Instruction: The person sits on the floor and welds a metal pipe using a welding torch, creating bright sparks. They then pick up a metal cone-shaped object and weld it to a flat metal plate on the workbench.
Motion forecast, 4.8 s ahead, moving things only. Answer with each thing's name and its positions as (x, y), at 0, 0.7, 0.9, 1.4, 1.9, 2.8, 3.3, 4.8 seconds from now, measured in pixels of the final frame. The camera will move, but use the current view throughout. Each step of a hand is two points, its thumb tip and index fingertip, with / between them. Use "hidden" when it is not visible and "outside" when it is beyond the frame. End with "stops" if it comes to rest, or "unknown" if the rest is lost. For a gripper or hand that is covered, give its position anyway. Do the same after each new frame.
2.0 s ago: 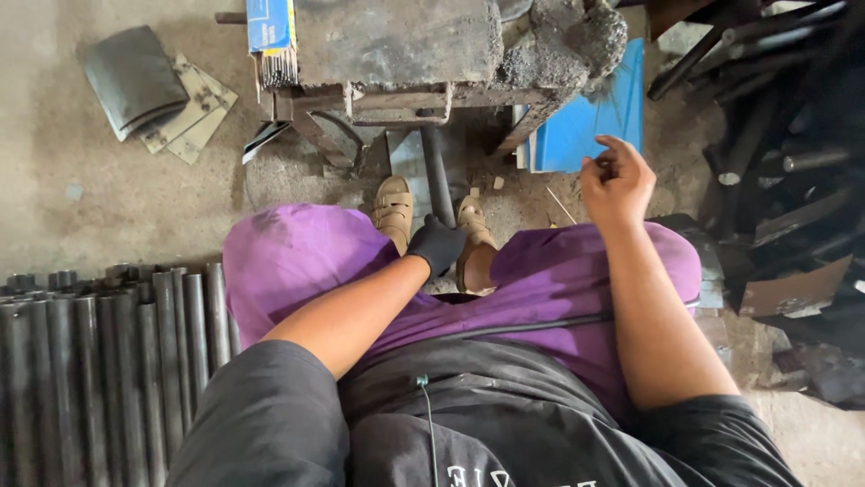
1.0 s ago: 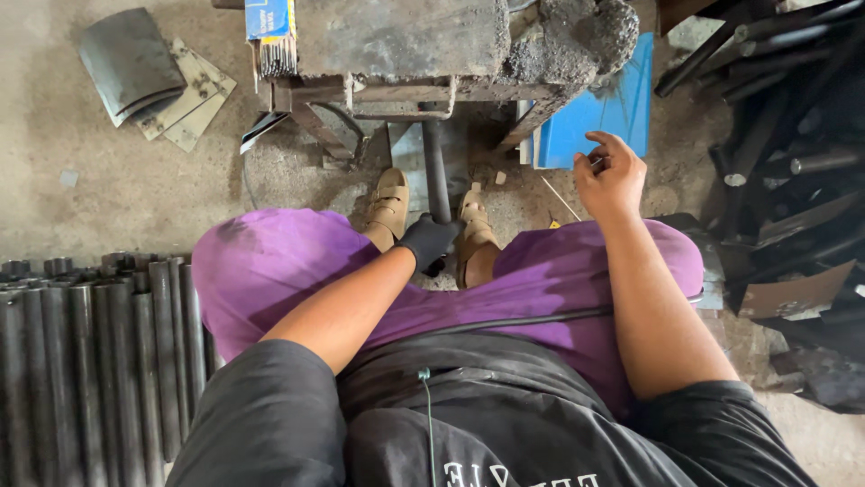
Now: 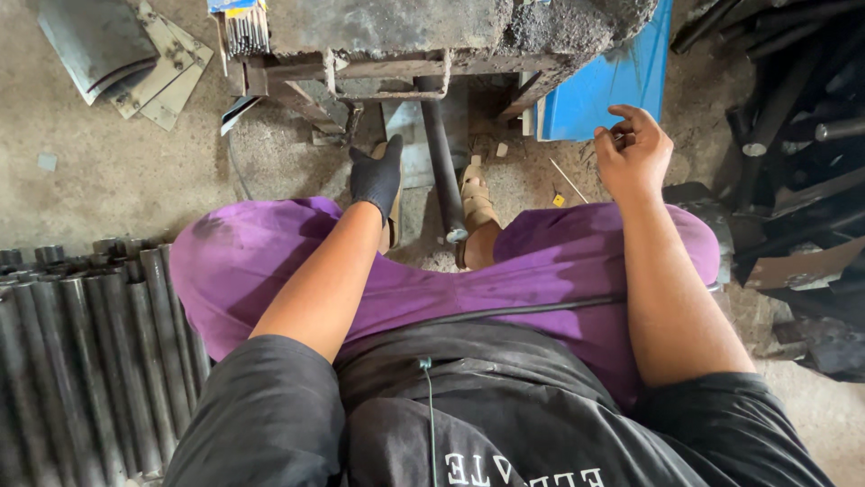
left hand: (401, 139)/(350, 149) (479, 181)/(472, 185) (479, 180)/(474, 194) (474, 187)/(465, 201) (468, 184)/(462, 196) (462, 197)/(452, 190) (458, 194)/(450, 188) (461, 273)/(497, 221)
right hand: (602, 130)/(613, 111) (616, 142)/(624, 124) (623, 145)/(632, 127) (616, 137)/(625, 119) (614, 139)/(624, 121) (603, 146)/(613, 130) (600, 147)/(609, 131) (599, 152)/(609, 136)

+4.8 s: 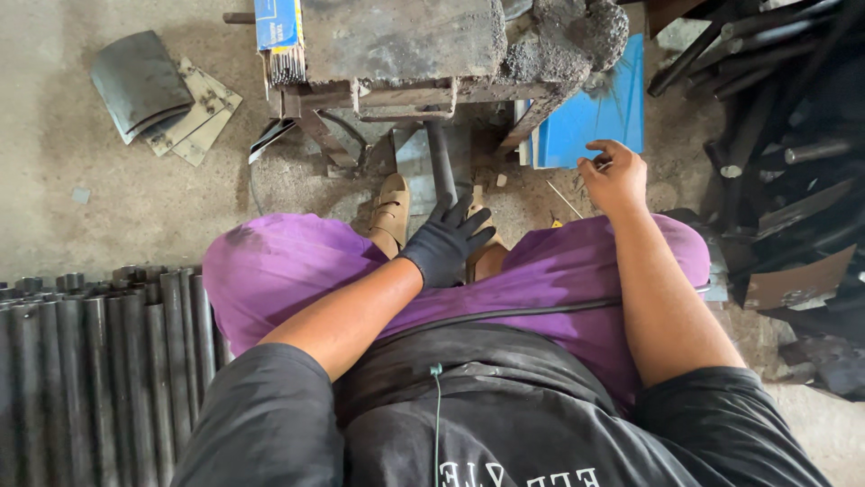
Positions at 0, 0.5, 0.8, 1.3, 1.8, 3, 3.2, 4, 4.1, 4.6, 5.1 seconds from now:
left hand: (462, 280)/(493, 229) (469, 259)/(501, 238) (469, 255)/(497, 213) (388, 205)/(352, 136) (446, 233)/(464, 199) (440, 218)/(453, 181) (417, 212)/(406, 149) (398, 187)/(352, 129) (398, 188)/(353, 129) (426, 223)/(461, 173) (364, 174)/(308, 125)
right hand: (582, 161)/(590, 147) (579, 163)/(588, 147) (579, 161)/(588, 145) (580, 160)/(587, 144) (583, 163)/(592, 147) (588, 173)/(598, 158) (589, 171)/(599, 157) (593, 179)/(601, 165) (592, 179)/(600, 166) (594, 180)/(602, 164) (593, 175)/(604, 153)

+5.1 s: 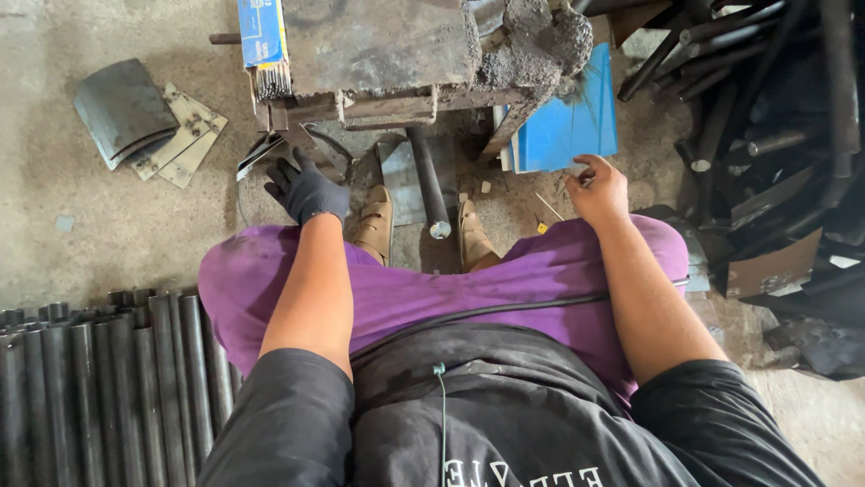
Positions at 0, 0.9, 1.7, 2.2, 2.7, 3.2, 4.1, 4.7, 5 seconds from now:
metal pipe with attached flat blade: (424, 170) (416, 164) (425, 159) (429, 171) (416, 184) (395, 174) outside outside outside
left hand: (348, 189)/(291, 144) (437, 235)/(455, 212) (442, 226)/(447, 216) (430, 232)/(442, 217) (434, 206)/(441, 193) (434, 109)/(419, 76) outside outside outside
right hand: (568, 180)/(577, 159) (611, 152)/(619, 136) (611, 157)/(620, 139) (651, 216)/(668, 187) (661, 268)/(678, 248) (665, 257)/(684, 240) (660, 229)/(681, 210) (660, 213)/(679, 194) (665, 207)/(682, 188)

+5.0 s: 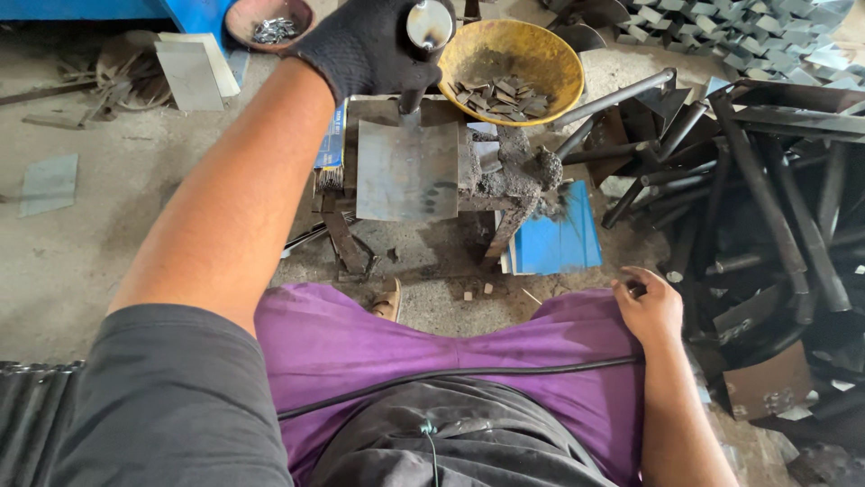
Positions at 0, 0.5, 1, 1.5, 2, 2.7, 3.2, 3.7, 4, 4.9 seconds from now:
metal pipe with attached flat blade: (412, 92) (402, 93) (390, 127) (380, 134) (396, 145) (382, 106) stops
left hand: (432, 69)/(431, 45) (434, 82)/(439, 30) (437, 77)/(434, 29) (401, 116)/(396, 66) (446, 120)/(444, 68) (312, 210)/(302, 221) (342, 226)/(334, 226) (348, 226)/(339, 229) (347, 226)/(338, 229) (448, 286)/(466, 291)
right hand: (614, 282)/(625, 269) (611, 284)/(623, 269) (424, 218)/(443, 178) (421, 238)/(441, 201) (422, 235)/(441, 192) (520, 193)/(534, 180) (509, 134)/(511, 126) (492, 136)/(501, 133) (496, 128)/(499, 130) (474, 287)/(468, 290)

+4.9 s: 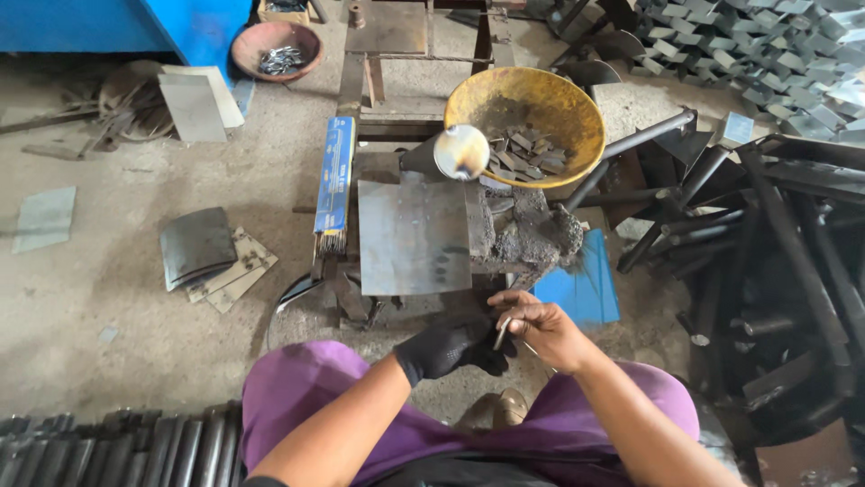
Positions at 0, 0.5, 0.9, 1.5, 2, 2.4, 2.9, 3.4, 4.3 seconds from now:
small flat metal piece: (501, 333) (499, 325) (467, 300) (442, 281) (405, 201) hidden hidden hidden (407, 181)
welding electrode holder with rod and cable: hidden hidden hidden (803, 259) (568, 259) (561, 258) (558, 258) (555, 260) (541, 252)
left hand: (482, 325)/(500, 330) (488, 332)/(495, 329) (465, 307)/(466, 308) (444, 287)/(447, 283) (408, 207)/(402, 209) (410, 197)/(403, 192) (406, 196)/(404, 190) (403, 196)/(402, 193) (411, 188)/(399, 192)
right hand: (507, 324)/(500, 327) (661, 358)/(675, 336) (684, 403)/(660, 403) (839, 252)/(813, 238) (563, 249)/(565, 250) (553, 252)/(557, 253) (548, 252)/(552, 254) (546, 253)/(550, 255) (524, 252)/(535, 253)

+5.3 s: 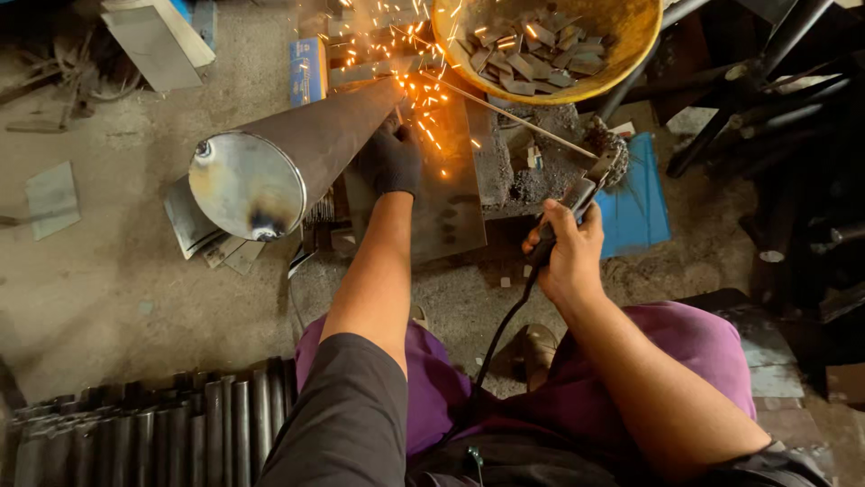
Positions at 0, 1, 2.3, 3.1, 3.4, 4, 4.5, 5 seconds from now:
metal pipe with attached flat blade: (331, 135) (331, 135) (331, 135) (331, 135) (331, 135) (368, 181) (346, 170) (346, 169)
small flat metal piece: hidden hidden (405, 120) (391, 129) (391, 129) (394, 140) (399, 156) (410, 184)
welding electrode holder with rod and cable: (569, 211) (553, 212) (577, 212) (574, 211) (574, 207) (555, 169) (539, 159) (533, 165)
left hand: (403, 127)/(398, 135) (404, 126)/(398, 132) (405, 131)/(391, 132) (395, 144)/(350, 121) (395, 139)/(348, 121) (408, 148)/(379, 96) (377, 145)/(353, 116) (379, 149)/(355, 117)
right hand: (549, 203)/(565, 202) (536, 211)/(548, 208) (566, 204)/(572, 205) (571, 195)/(573, 197) (570, 193)/(572, 195) (516, 208)/(578, 146) (499, 205)/(555, 141) (493, 204)/(548, 146)

